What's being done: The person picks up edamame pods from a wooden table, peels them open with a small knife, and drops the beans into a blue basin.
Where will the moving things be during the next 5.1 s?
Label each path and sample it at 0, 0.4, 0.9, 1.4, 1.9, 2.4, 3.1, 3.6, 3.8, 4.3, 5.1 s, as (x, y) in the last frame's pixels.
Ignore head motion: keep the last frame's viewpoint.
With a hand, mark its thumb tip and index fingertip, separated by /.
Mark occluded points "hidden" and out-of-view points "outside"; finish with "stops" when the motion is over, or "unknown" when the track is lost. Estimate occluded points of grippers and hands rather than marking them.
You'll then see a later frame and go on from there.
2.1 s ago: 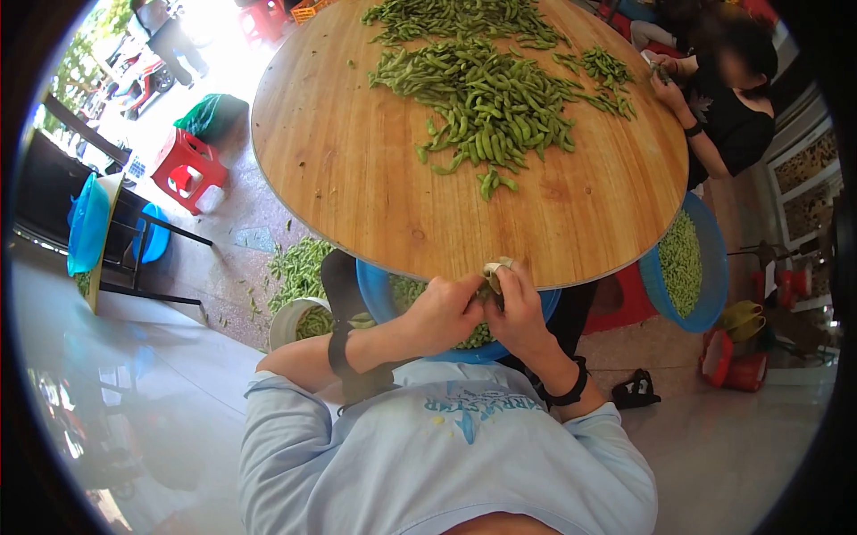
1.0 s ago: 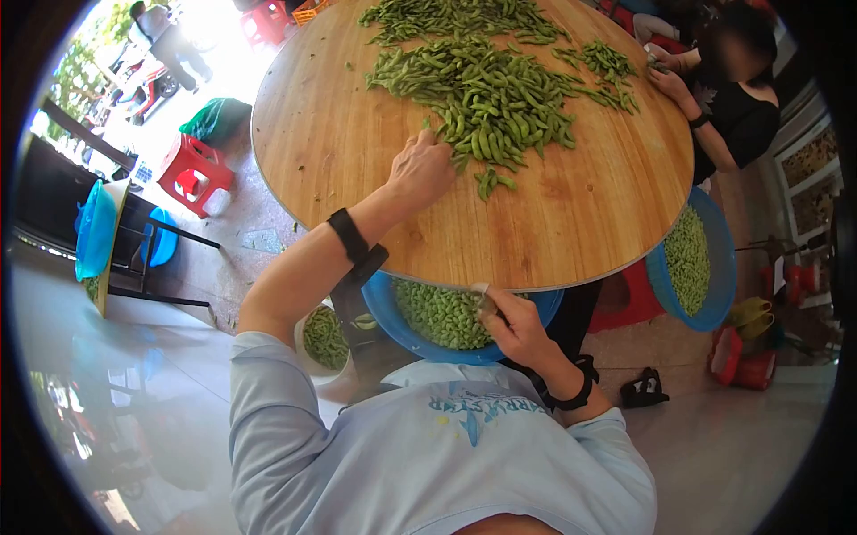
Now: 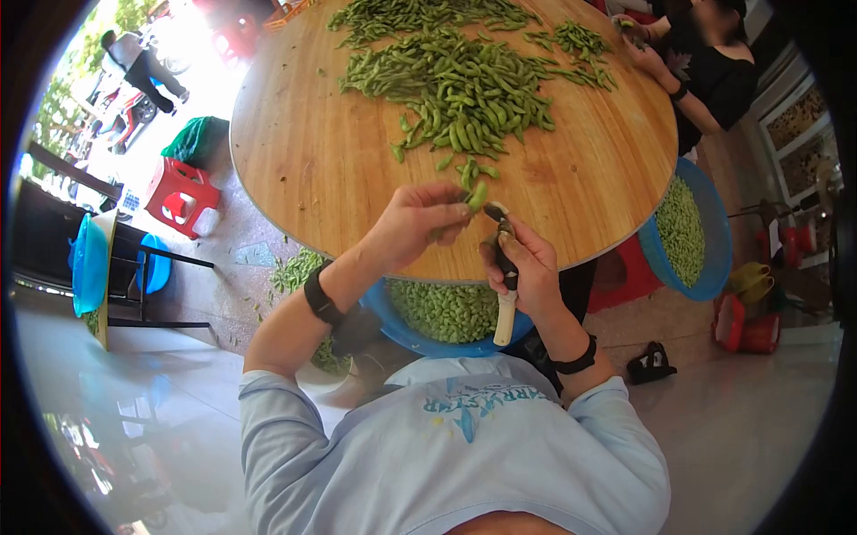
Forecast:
small knife with cream handle: (508, 286) (503, 298) (504, 300) (503, 316) (504, 306) (494, 287) (501, 331) (495, 332) (496, 334) (493, 310) (495, 331)
green edamame pod: (475, 199) (483, 229) (485, 237) (477, 246) (483, 255) (477, 279) (459, 291) (467, 296) (470, 298) (458, 275) (468, 281)
left hand: (465, 207)/(473, 204) (470, 241)/(476, 237) (467, 245)/(471, 240) (465, 260)/(465, 241) (466, 261)/(470, 267) (460, 291)/(466, 285) (450, 307)/(462, 283) (453, 307)/(459, 278) (453, 308)/(459, 277) (453, 291)/(455, 271) (454, 287)/(459, 279)
right hand: (507, 236)/(493, 209) (501, 251)/(481, 226) (498, 253)/(482, 232) (497, 254)/(486, 253) (484, 271)/(480, 250) (484, 285)/(485, 261) (481, 298)/(478, 294) (477, 299)/(472, 294) (480, 300)/(474, 294) (475, 305)/(468, 291) (484, 293)/(463, 267)

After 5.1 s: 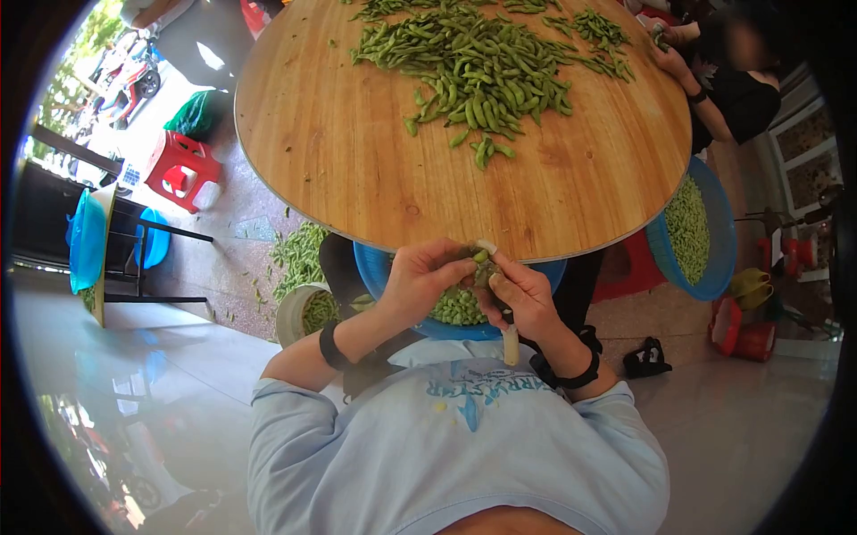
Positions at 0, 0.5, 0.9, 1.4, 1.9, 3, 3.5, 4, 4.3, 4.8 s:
small knife with cream handle: (506, 314) (509, 318) (511, 322) (509, 281) (515, 289) (509, 280) (515, 259) (512, 276) (508, 276) (506, 289)
green edamame pod: (481, 261) (481, 265) (480, 272) (439, 270) hidden hidden hidden hidden hidden hidden
green edamame pod: (411, 127) (411, 127) (411, 127) (411, 127) hidden (486, 217) (492, 238) (490, 268) (487, 273) hidden
left hand: (466, 267)/(472, 259) (468, 270)/(473, 263) (469, 268)/(477, 261) (440, 279)/(441, 267) (395, 135)/(408, 123) (473, 228)/(476, 224) (478, 235)/(482, 234) (477, 262)/(483, 264) (482, 275)/(485, 278) (333, 288)/(345, 266)
right hand: (498, 275)/(476, 247) (497, 278)/(477, 252) (490, 289)/(475, 260) (490, 282)/(494, 260) (503, 273)/(492, 257) (501, 241)/(483, 208) (498, 258)/(491, 225) (501, 280)/(497, 260) (495, 284)/(492, 263) (496, 292)/(493, 272)

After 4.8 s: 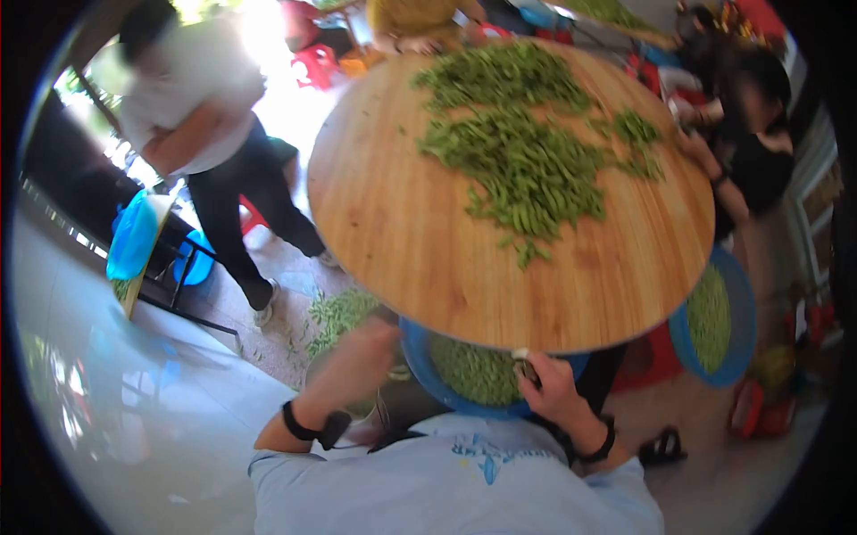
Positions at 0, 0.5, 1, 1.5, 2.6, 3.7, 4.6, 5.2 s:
small knife with cream handle: (530, 373) (543, 349) (547, 364) (529, 366) (539, 351) (557, 361) (533, 361) (548, 364)
green edamame pod: (511, 255) (517, 271) (522, 288) (516, 319) (527, 340) hidden hidden hidden
green edamame pod: hidden hidden hidden hidden hidden (505, 243) (520, 315) (536, 348)
left hand: (384, 354)/(397, 337) (499, 242)/(510, 238) (515, 294)/(516, 285) (507, 327)/(512, 319) (518, 333)/(522, 332) (503, 250)/(499, 243) (510, 314)/(514, 312) (527, 345)/(529, 346)
right hand: (522, 375)/(522, 358) (533, 353)/(532, 337) (550, 329)/(540, 306) (529, 336)/(517, 308) (525, 350)/(533, 324) (555, 340)/(550, 314) (531, 329)/(516, 309) (534, 357)/(541, 335)

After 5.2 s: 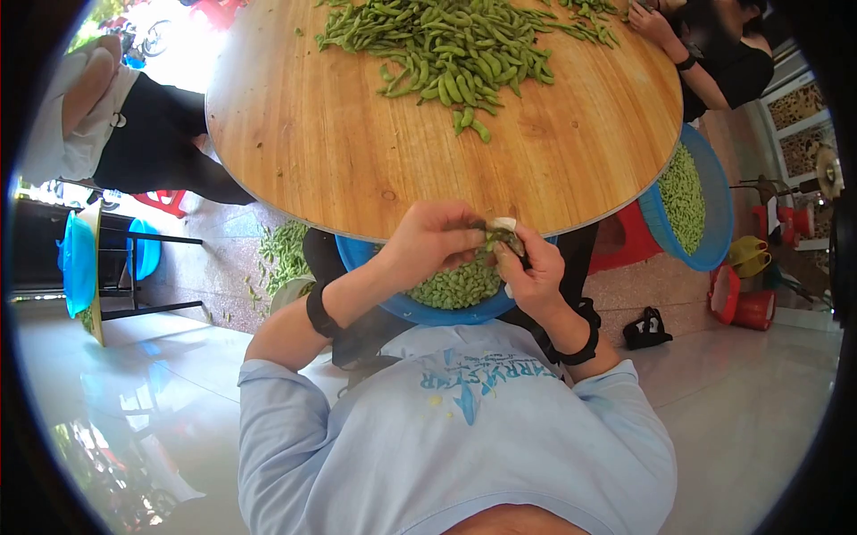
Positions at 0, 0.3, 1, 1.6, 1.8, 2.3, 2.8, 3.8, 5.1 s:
small knife with cream handle: (512, 259) (498, 268) (526, 262) (517, 254) (511, 267) (509, 270) (519, 282) (521, 248) (514, 254)
green edamame pod: hidden hidden (468, 128) (493, 174) (491, 187) (486, 197) (490, 215) (487, 216) hidden
left hand: (479, 239)/(483, 240) (408, 273)/(410, 268) (455, 120)/(471, 113) (481, 183)/(480, 177) (479, 199)/(481, 197) (469, 215)/(468, 210) (471, 219)/(480, 221) (475, 230)/(475, 233) (475, 153)/(465, 148)
right hand: (492, 252)/(496, 224) (482, 273)/(480, 255) (521, 245)/(508, 213) (520, 202)/(500, 173) (512, 212)/(487, 183) (506, 217)/(482, 190) (514, 227)/(486, 205) (491, 234)/(497, 200) (499, 262)/(499, 239)

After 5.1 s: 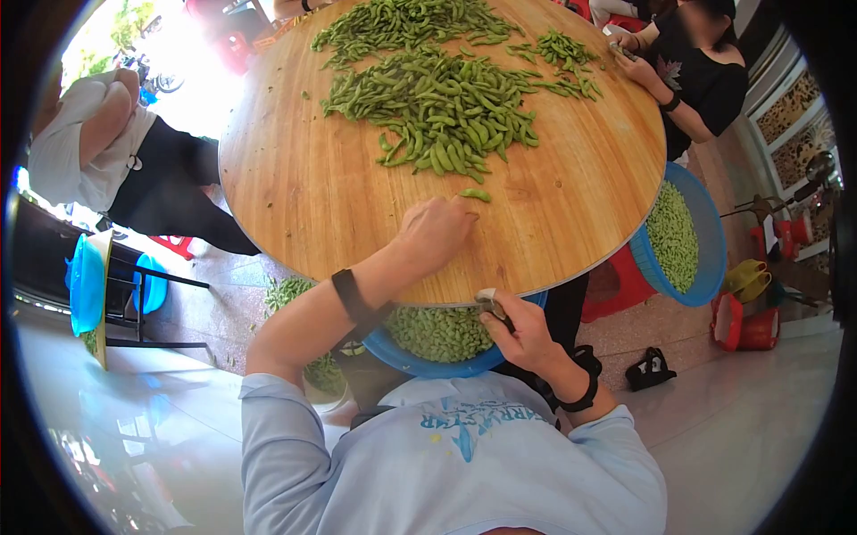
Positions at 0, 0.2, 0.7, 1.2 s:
small knife with cream handle: (498, 312) (520, 322) (499, 325) (481, 326)
green edamame pod: hidden hidden (481, 260) (461, 267)
left hand: (463, 220)/(455, 216) (470, 225)/(469, 216) (465, 273)/(465, 257) (446, 273)/(449, 266)
right hand: (485, 320)/(484, 299) (512, 303)/(502, 279) (493, 279)/(477, 264) (473, 287)/(451, 265)

